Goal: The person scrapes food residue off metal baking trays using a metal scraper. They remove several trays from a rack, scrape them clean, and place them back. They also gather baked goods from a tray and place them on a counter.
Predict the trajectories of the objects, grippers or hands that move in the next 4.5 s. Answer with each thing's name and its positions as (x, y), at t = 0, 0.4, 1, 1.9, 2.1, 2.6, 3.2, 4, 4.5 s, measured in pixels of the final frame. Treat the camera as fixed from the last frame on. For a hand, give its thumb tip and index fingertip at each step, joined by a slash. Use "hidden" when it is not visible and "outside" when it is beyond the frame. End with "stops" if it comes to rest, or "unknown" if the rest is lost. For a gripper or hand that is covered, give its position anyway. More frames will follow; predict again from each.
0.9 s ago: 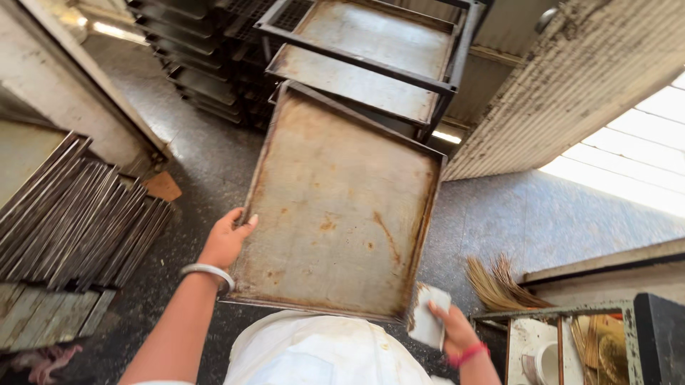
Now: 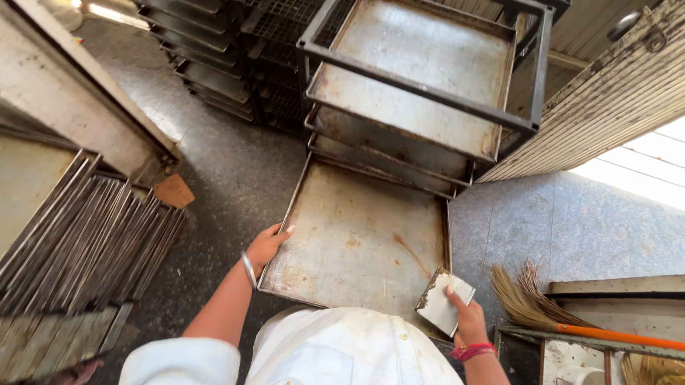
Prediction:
rusty metal baking tray: (362, 244) (355, 214) (370, 180) hidden hidden hidden hidden hidden hidden
metal baking tray with food residue: hidden hidden hidden (363, 182) (365, 181) (355, 223) (266, 276) (391, 71) (392, 54)
flat metal scraper: (444, 303) (431, 305) (452, 229) (454, 269) (464, 262) (472, 241) (465, 280) (480, 287) (489, 214)
left hand: (290, 232)/(295, 229) (268, 211)/(275, 224) (322, 151)/(327, 163) (360, 164)/(365, 173) (360, 173)/(363, 176) (320, 247)/(329, 248) outside/(236, 355) (393, 148)/(407, 160) (409, 130)/(422, 157)
right hand: (448, 289)/(442, 286) (439, 288)/(425, 288) (463, 225)/(464, 221) (466, 262)/(466, 261) (475, 254)/(475, 251) (483, 235)/(479, 227) (470, 260)/(459, 253) (481, 268)/(486, 258) (480, 225)/(481, 217)

